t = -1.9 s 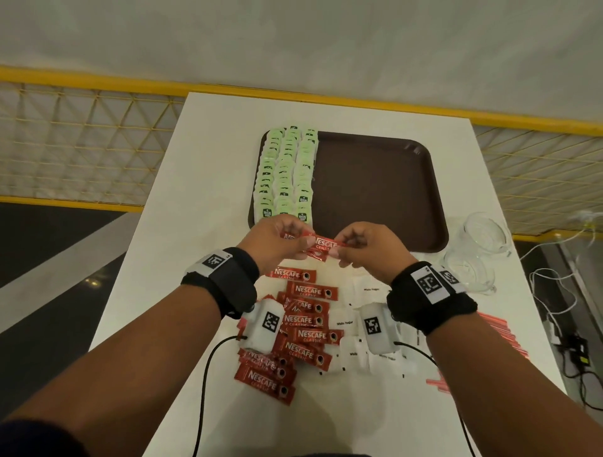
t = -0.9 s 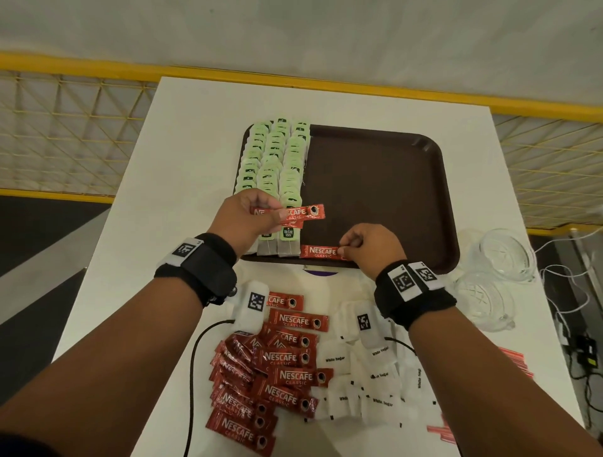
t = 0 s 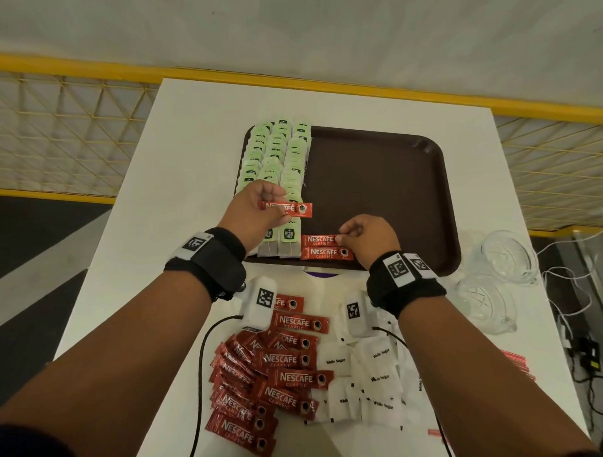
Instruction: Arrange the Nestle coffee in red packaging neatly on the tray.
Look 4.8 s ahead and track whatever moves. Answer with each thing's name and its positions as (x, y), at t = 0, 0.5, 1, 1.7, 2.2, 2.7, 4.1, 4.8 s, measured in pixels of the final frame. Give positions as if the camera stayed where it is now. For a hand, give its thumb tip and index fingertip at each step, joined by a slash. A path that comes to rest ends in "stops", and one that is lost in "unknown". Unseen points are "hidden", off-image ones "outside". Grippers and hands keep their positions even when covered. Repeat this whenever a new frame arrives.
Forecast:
red Nescafe sachet: (286, 208) (312, 211) (324, 229) stops
red Nescafe sachet: (301, 322) (301, 322) (301, 322) (293, 321) (307, 288) (324, 213) (326, 218) (326, 218)
red Nescafe sachet: (285, 302) (285, 302) (285, 302) (278, 303) (266, 291) (281, 212) (325, 207) (327, 207)
left hand: (285, 210)/(283, 194) (302, 210)/(299, 195) (269, 216)/(271, 212) (263, 301)/(270, 283) (255, 291)/(258, 286) (264, 214)/(267, 210) (265, 212)/(267, 215) (243, 351)/(257, 317)
right hand: (336, 234)/(341, 231) (336, 209)/(333, 207) (340, 222)/(342, 218) (312, 325)/(312, 315) (324, 292)/(324, 291) (341, 208)/(338, 210) (343, 200)/(347, 197) (290, 382)/(285, 343)

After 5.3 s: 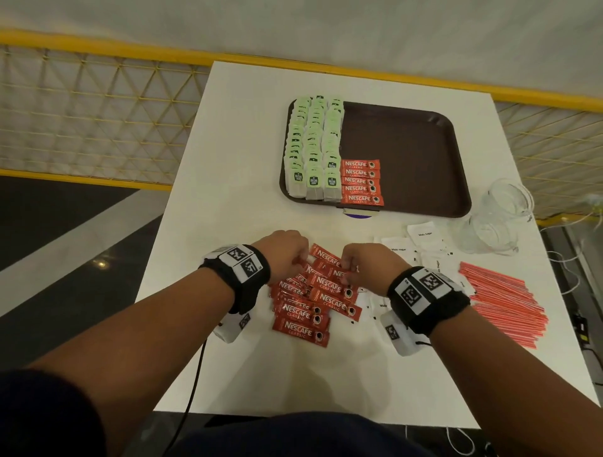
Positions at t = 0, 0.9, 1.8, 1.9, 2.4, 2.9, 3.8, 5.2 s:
red Nescafe sachet: (341, 275) (372, 195) (360, 152) stops
red Nescafe sachet: (316, 267) (350, 195) (334, 130) (333, 131) (343, 130) (367, 138) (361, 146) (361, 146)
red Nescafe sachet: (325, 256) (348, 187) (332, 123) (332, 124) (343, 125) (337, 118) (366, 134) (361, 139)
left hand: (303, 267)/(304, 260) (329, 176)/(333, 170) (312, 118)/(309, 112) (312, 119)/(308, 112) (324, 119)/(320, 112) (320, 111)/(318, 107) (325, 111)/(326, 108) (303, 268)/(301, 259)
right hand: (343, 279)/(345, 269) (364, 192)/(363, 188) (361, 150)/(360, 149) (357, 152)/(361, 148) (370, 116)/(367, 128) (382, 136)/(376, 138) (383, 131)/(381, 132) (334, 277)/(343, 269)

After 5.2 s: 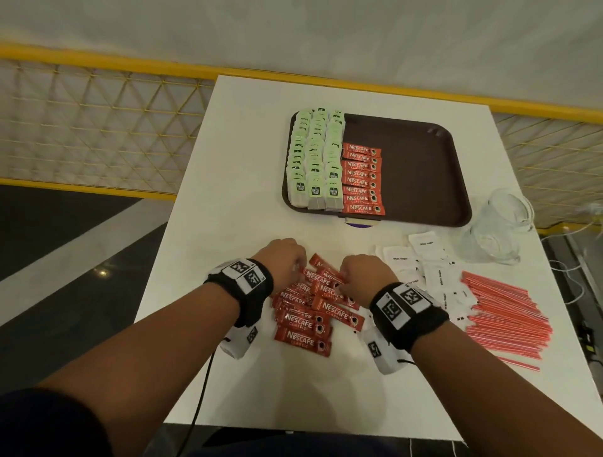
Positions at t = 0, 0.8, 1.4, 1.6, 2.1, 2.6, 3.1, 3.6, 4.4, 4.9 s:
red Nescafe sachet: hidden (350, 237) (358, 138) (360, 127) (366, 138) (362, 143) stops
red Nescafe sachet: hidden hidden (354, 127) (361, 115) (337, 115) (346, 120) (370, 127) (363, 137) stops
red Nescafe sachet: hidden (327, 212) (336, 130) (335, 115) (322, 114) (336, 118) (325, 111) (333, 114) (368, 129) (363, 130)
red Nescafe sachet: hidden hidden hidden hidden hidden hidden hidden hidden (332, 112) (346, 111)
left hand: (305, 277)/(303, 268) (341, 221)/(341, 203) (345, 129)/(341, 123) (340, 112)/(340, 108) (315, 112)/(316, 108) (338, 119)/(332, 113) (324, 112)/(320, 106) (332, 113)/(326, 107) (322, 110)/(323, 108) (333, 110)/(339, 108)
right hand: (336, 287)/(344, 278) (345, 228)/(346, 224) (370, 140)/(376, 140) (376, 129)/(379, 127) (381, 137)/(383, 138) (368, 108)/(370, 118) (385, 120)/(380, 121) (376, 121)/(383, 123) (384, 124)/(384, 127) (366, 112)/(364, 113)

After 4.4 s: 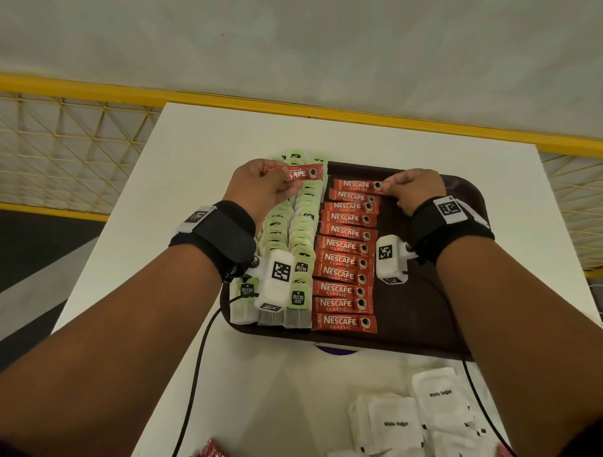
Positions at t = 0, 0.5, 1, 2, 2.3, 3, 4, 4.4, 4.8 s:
red Nescafe sachet: (300, 173) (320, 174) (358, 171) (354, 182) stops
red Nescafe sachet: outside outside outside outside outside outside (356, 343) (340, 322) (346, 326)
red Nescafe sachet: hidden hidden hidden hidden hidden hidden (266, 362) (277, 306) (321, 305)
red Nescafe sachet: hidden hidden hidden outside outside outside (259, 363) (266, 306) (305, 294)
left hand: (285, 170)/(287, 167) (302, 170)/(311, 167) (303, 168)/(305, 165) (245, 266)/(255, 261) (211, 450)/(222, 432) outside/(227, 454) (240, 380)/(245, 365) (255, 325)/(261, 319) (307, 308)/(308, 295)
right hand: (382, 181)/(382, 185) (351, 174)/(350, 174) (379, 174)/(379, 177) (326, 285)/(328, 290) outside outside (374, 352)/(375, 346) (353, 320)/(355, 318) (348, 292)/(346, 286)

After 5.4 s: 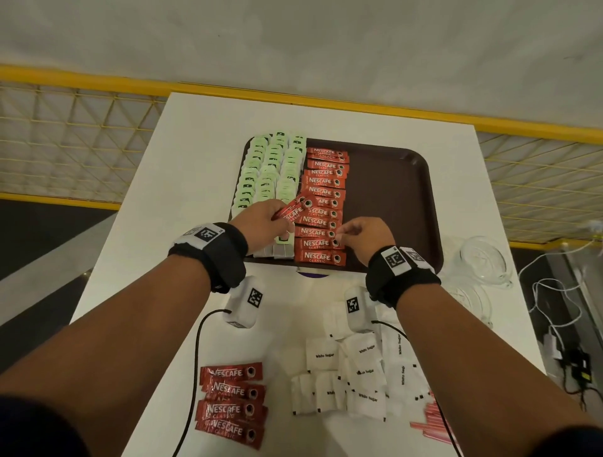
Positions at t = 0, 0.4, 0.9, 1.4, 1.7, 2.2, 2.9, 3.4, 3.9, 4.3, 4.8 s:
red Nescafe sachet: (296, 211) (313, 217) (318, 230) stops
red Nescafe sachet: (292, 206) (300, 207) (296, 202) (315, 212) (319, 221) stops
red Nescafe sachet: (232, 372) (232, 372) (232, 372) (232, 372) (232, 372) (232, 372) (225, 382) (231, 385) (265, 308) (291, 233) (305, 192)
red Nescafe sachet: (236, 390) (236, 390) (236, 390) (236, 390) (236, 390) (236, 390) (229, 393) (232, 386) (266, 308) (290, 234) (295, 194)
red Nescafe sachet: (230, 431) (230, 431) (230, 431) (230, 431) (230, 431) (230, 431) (223, 420) (227, 397) (258, 323) (290, 245) (299, 200)
red Nescafe sachet: (230, 410) (230, 410) (230, 410) (230, 410) (230, 410) (230, 410) (223, 408) (226, 396) (259, 319) (294, 248) (302, 203)
left hand: (295, 222)/(294, 219) (310, 220)/(305, 216) (286, 201)/(293, 201) (302, 207)/(301, 202) (279, 211)/(278, 209) (230, 277)/(234, 277) (207, 419)/(224, 354) (220, 393)/(218, 386) (261, 311)/(264, 307) (291, 238)/(288, 234) (301, 194)/(300, 190)
right hand: (337, 234)/(338, 233) (330, 209)/(331, 209) (336, 225)/(337, 225) (332, 207)/(332, 207) (338, 217)/(341, 218) (298, 259)/(305, 265) (226, 431)/(235, 373) (230, 403)/(240, 384) (263, 333)/(273, 316) (309, 237)/(311, 232) (331, 184)/(326, 184)

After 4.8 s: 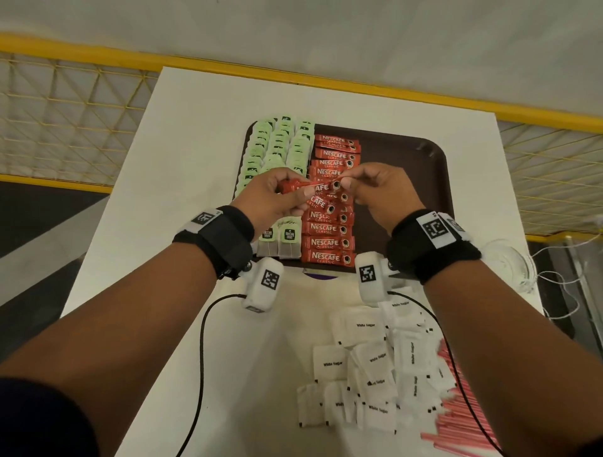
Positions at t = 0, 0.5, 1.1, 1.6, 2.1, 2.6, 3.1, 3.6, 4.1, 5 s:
red Nescafe sachet: (316, 188) (336, 194) stops
red Nescafe sachet: (303, 189) (284, 169) (302, 175) (331, 173) (332, 189) (331, 188) (331, 188) hidden hidden hidden
red Nescafe sachet: hidden (291, 187) (311, 195) (315, 195) (319, 202) (319, 195) (333, 174) stops
red Nescafe sachet: (309, 197) (284, 171) (297, 176) (298, 167) (284, 163) (289, 166) (286, 165) (302, 168) (338, 159) (334, 166)
red Nescafe sachet: (313, 201) (288, 182) (303, 187) (293, 178) (280, 176) (283, 180) (279, 178) (295, 180) (285, 165) (338, 150)
left hand: (312, 190)/(309, 185) (279, 169)/(278, 170) (295, 173)/(293, 174) (285, 167)/(288, 169) (268, 163)/(273, 164) (271, 167)/(275, 168) (269, 165)/(272, 166) (288, 166)/(289, 167) (277, 151)/(279, 154) (284, 153)/(283, 152)
right hand: (344, 179)/(340, 179) (363, 192)/(358, 193) (340, 166)/(340, 168) (359, 177)/(353, 177) (353, 188)/(354, 190) (317, 206)/(332, 209) (355, 171)/(352, 172) (330, 147)/(330, 157) (361, 160)/(359, 161) (365, 152)/(359, 153)

